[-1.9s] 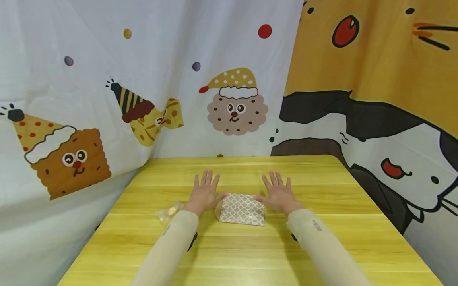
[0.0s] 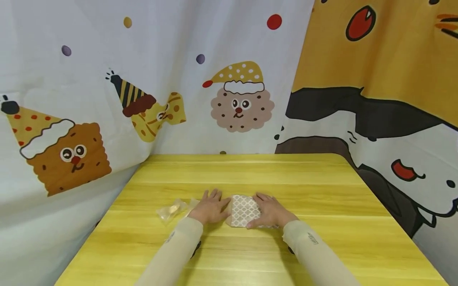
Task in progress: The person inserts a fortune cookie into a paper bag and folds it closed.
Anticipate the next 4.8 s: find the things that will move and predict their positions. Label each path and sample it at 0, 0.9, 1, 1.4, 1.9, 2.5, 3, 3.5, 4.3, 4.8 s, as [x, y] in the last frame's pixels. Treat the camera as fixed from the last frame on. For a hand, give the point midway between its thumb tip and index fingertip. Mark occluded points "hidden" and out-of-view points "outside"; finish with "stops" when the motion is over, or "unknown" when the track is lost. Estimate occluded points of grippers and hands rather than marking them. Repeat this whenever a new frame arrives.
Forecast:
wrapped fortune cookie: [192, 207] [192, 207] [192, 207] [192, 207] [192, 207] [192, 207] [192, 207] [192, 207] [199, 217] [200, 216]
left hand: [232, 206] [237, 202] [236, 203] [234, 204] [235, 200] [231, 199] [217, 188] [193, 200] [197, 210] [197, 217]

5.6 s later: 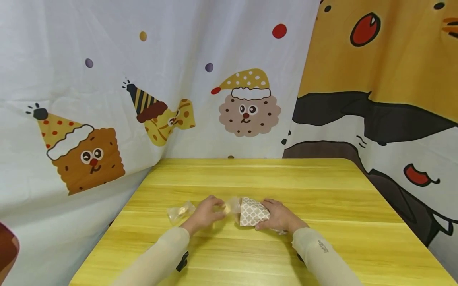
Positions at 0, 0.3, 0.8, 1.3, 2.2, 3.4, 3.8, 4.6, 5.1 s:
wrapped fortune cookie: [226, 208] [228, 210] [234, 213] [234, 211] [237, 214] hidden hidden hidden hidden
wrapped fortune cookie: [181, 211] [181, 211] [181, 211] [181, 211] [181, 211] [181, 211] [184, 210] [189, 209] [224, 207]
left hand: [226, 210] [227, 211] [234, 213] [227, 207] [234, 213] [233, 214] [195, 201] [186, 211] [221, 208]

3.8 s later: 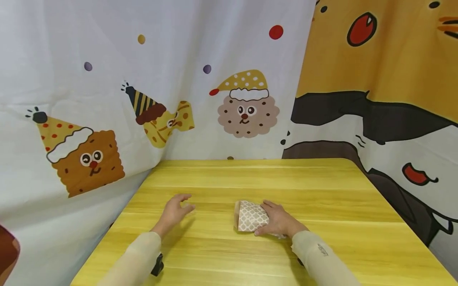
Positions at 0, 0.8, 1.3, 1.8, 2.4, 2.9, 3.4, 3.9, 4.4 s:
patterned paper bag: [255, 218] [255, 218] [255, 218] [255, 218] [255, 217] [254, 217] [255, 217] [256, 217] [246, 185]
wrapped fortune cookie: [183, 211] [188, 210] [223, 207] [234, 210] [234, 209] [235, 210] hidden hidden hidden
left hand: [194, 202] [185, 212] [220, 209] [234, 210] [228, 206] [232, 208] [236, 209] [243, 213] unknown
right hand: [259, 219] [259, 219] [259, 219] [258, 219] [259, 218] [259, 219] [259, 219] [258, 217] [254, 183]

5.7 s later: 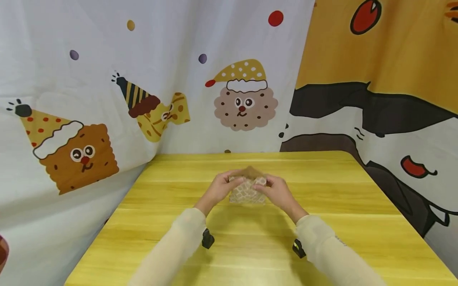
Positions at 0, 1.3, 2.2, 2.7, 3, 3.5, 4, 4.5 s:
patterned paper bag: [248, 188] [246, 195] [245, 204] stops
left hand: [245, 175] [236, 179] [236, 183] [237, 186] [239, 184] [245, 187] [248, 183] [251, 187]

